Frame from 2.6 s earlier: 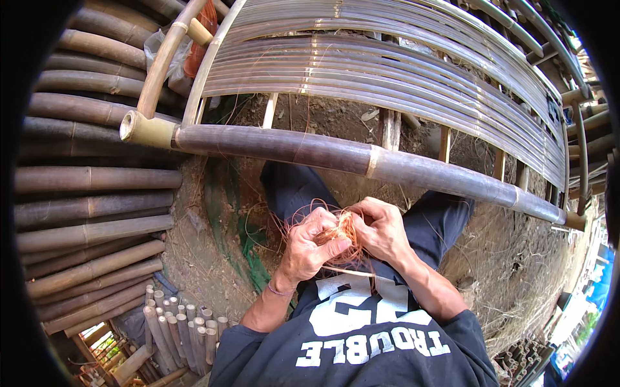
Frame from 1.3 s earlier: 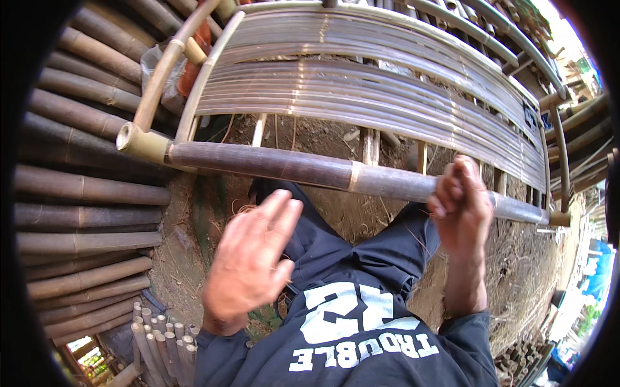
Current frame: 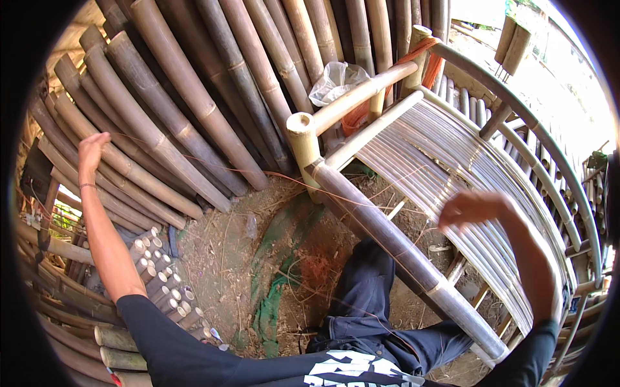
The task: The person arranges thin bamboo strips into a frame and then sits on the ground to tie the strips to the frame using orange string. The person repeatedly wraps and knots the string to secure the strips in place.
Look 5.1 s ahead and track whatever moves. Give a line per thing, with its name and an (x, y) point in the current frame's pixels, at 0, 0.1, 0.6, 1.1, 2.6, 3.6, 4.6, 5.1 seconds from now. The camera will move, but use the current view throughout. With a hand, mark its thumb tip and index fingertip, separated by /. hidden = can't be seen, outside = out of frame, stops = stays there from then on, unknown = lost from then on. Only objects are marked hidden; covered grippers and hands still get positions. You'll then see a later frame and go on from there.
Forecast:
tangled bundle of orange string: (315, 271) (315, 271) (315, 271) (315, 271) (315, 271) (325, 260) (356, 265) (306, 248)
single orange string strand: (281, 176) (117, 125) (192, 158) (279, 196) hidden hidden hidden hidden
left hand: (105, 132)/(105, 140) (86, 119)/(86, 126) (317, 65)/(315, 69) (204, 93)/(208, 92) (239, 164)/(244, 167) (308, 267)/(311, 267) (402, 291)/(397, 285) (325, 264)/(317, 259)
right hand: (443, 208)/(436, 215) (392, 128)/(386, 132) (329, 204)/(359, 156) (387, 281)/(394, 293) (374, 217)/(378, 200) (372, 292)/(369, 283) (519, 285)/(515, 282) (532, 383)/(536, 383)

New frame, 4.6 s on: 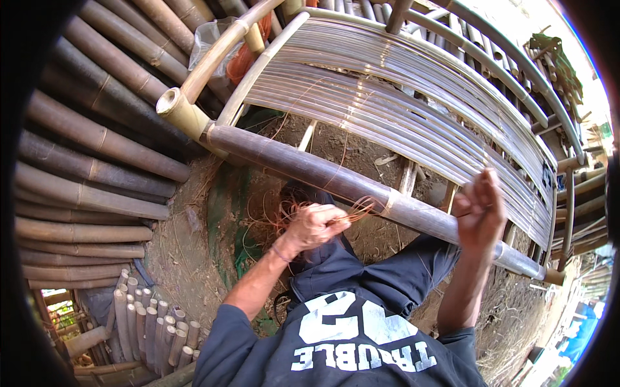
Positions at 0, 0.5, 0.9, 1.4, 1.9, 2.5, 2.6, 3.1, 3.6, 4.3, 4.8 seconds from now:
tangled bundle of orange string: (289, 215) (238, 218) (268, 207) (226, 205) (259, 223) (286, 238) (279, 237) (320, 222) (360, 239) (331, 243) (208, 220)
left hand: (349, 225)/(343, 220) (262, 226)/(252, 224) (290, 229)/(278, 225) (263, 215)/(252, 215) (264, 224)/(256, 208) (276, 247)/(285, 221) (266, 239)/(276, 219) (312, 224)/(312, 201) (354, 233)/(346, 235) (328, 234)/(327, 231) (205, 215)/(205, 216)
right hand: (491, 178)/(484, 176) (548, 276)/(551, 275) (327, 255)/(338, 221) (523, 233)/(513, 231) unknown

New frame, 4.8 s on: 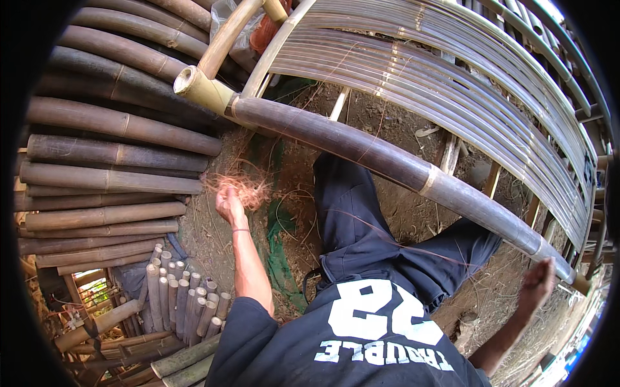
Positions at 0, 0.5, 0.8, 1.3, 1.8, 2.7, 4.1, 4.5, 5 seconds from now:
tangled bundle of orange string: (242, 190) (299, 211) (299, 211) (299, 211) (299, 211) (299, 211) (278, 207) (325, 230) (347, 235)
single orange string strand: (407, 248) (334, 208) (237, 156) (105, 180) hidden hidden hidden hidden hidden
left hand: (239, 185)/(239, 185) (402, 291)/(417, 217) (169, 174)/(180, 173) (83, 228)/(86, 220) (186, 47)/(187, 30) (234, 167)/(211, 156) (289, 236)/(258, 192) (361, 202)/(357, 198) (364, 190)/(368, 196)
right hand: (547, 263)/(541, 263) (411, 245)/(419, 241) (453, 186)/(453, 194) unknown

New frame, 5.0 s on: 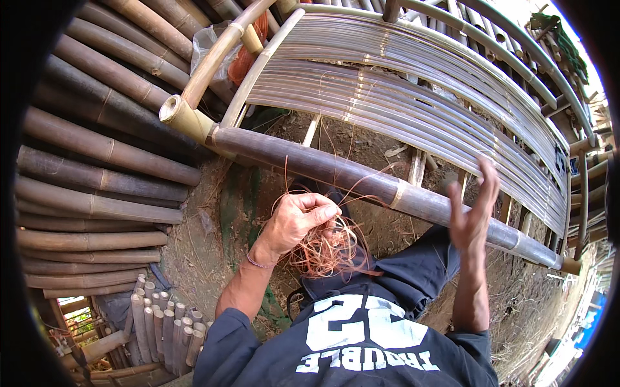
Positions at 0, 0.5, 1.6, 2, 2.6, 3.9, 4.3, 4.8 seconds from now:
tangled bundle of orange string: (322, 247) (358, 233) (275, 222) (273, 226) (267, 239) (267, 239) (300, 275) (289, 250)
single orange string strand: hidden hidden hidden hidden hidden (440, 260) (418, 266) (405, 245)
left hand: (334, 208)/(339, 213) (335, 206)/(339, 212) (242, 219)/(238, 221) (333, 228)/(321, 180) (353, 221)/(348, 197) (407, 270)/(399, 266) (328, 260)/(324, 261) (336, 265)/(328, 262)
right hand: (452, 184)/(469, 165) (399, 221)/(399, 217) unknown

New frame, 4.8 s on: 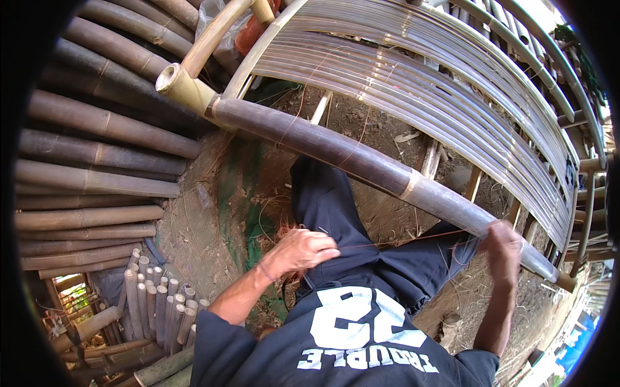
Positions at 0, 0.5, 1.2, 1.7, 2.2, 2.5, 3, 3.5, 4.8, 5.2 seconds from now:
tangled bundle of orange string: (288, 235) (265, 234) (265, 234) (265, 234) (265, 234) (265, 234) (265, 234) (265, 234) (280, 191) (295, 194)
single orange string strand: (412, 240) (347, 185) (230, 203) (250, 218) (267, 230) (300, 235) (281, 237) hidden hidden hidden
single orange string strand: hidden hidden hidden hidden hidden hidden hidden hidden (371, 202) (392, 229)
left hand: (336, 254)/(328, 250) (426, 285)/(438, 230) (145, 206)/(151, 203) (214, 124)/(216, 125) (130, 136)/(114, 124) (185, 169)/(170, 155) (219, 206)/(224, 206) (255, 221)/(236, 204) (312, 208)/(312, 207) (352, 230)/(351, 228)
right hand: (493, 231)/(487, 231) (469, 182)/(440, 191) outside (294, 44)/(279, 16) (420, 178)/(414, 155) (386, 243)/(378, 228) (409, 229)/(407, 221) (405, 243)/(403, 238) (594, 213)/(589, 202) (492, 218)/(502, 196)

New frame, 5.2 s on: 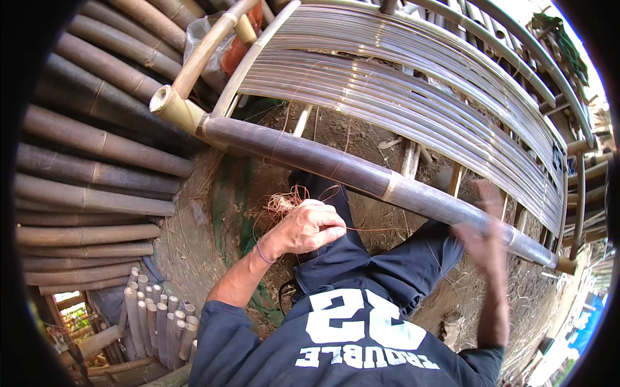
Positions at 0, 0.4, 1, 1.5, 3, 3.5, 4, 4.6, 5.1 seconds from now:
tangled bundle of orange string: (286, 203) (288, 202) (272, 216) (263, 220) stops
single orange string strand: (378, 229) (404, 214) (419, 250) (417, 251) (209, 200) hidden hidden hidden hidden
left hand: (340, 233)/(339, 231) (336, 219)/(333, 217) (252, 218)/(250, 218) (244, 220)/(243, 211) (98, 257)/(105, 256) (151, 72)/(157, 76) (177, 150)/(176, 146) (174, 165)/(159, 146) (249, 221)/(251, 220)
right hand: (479, 212)/(488, 190) (527, 210)/(518, 210) unknown

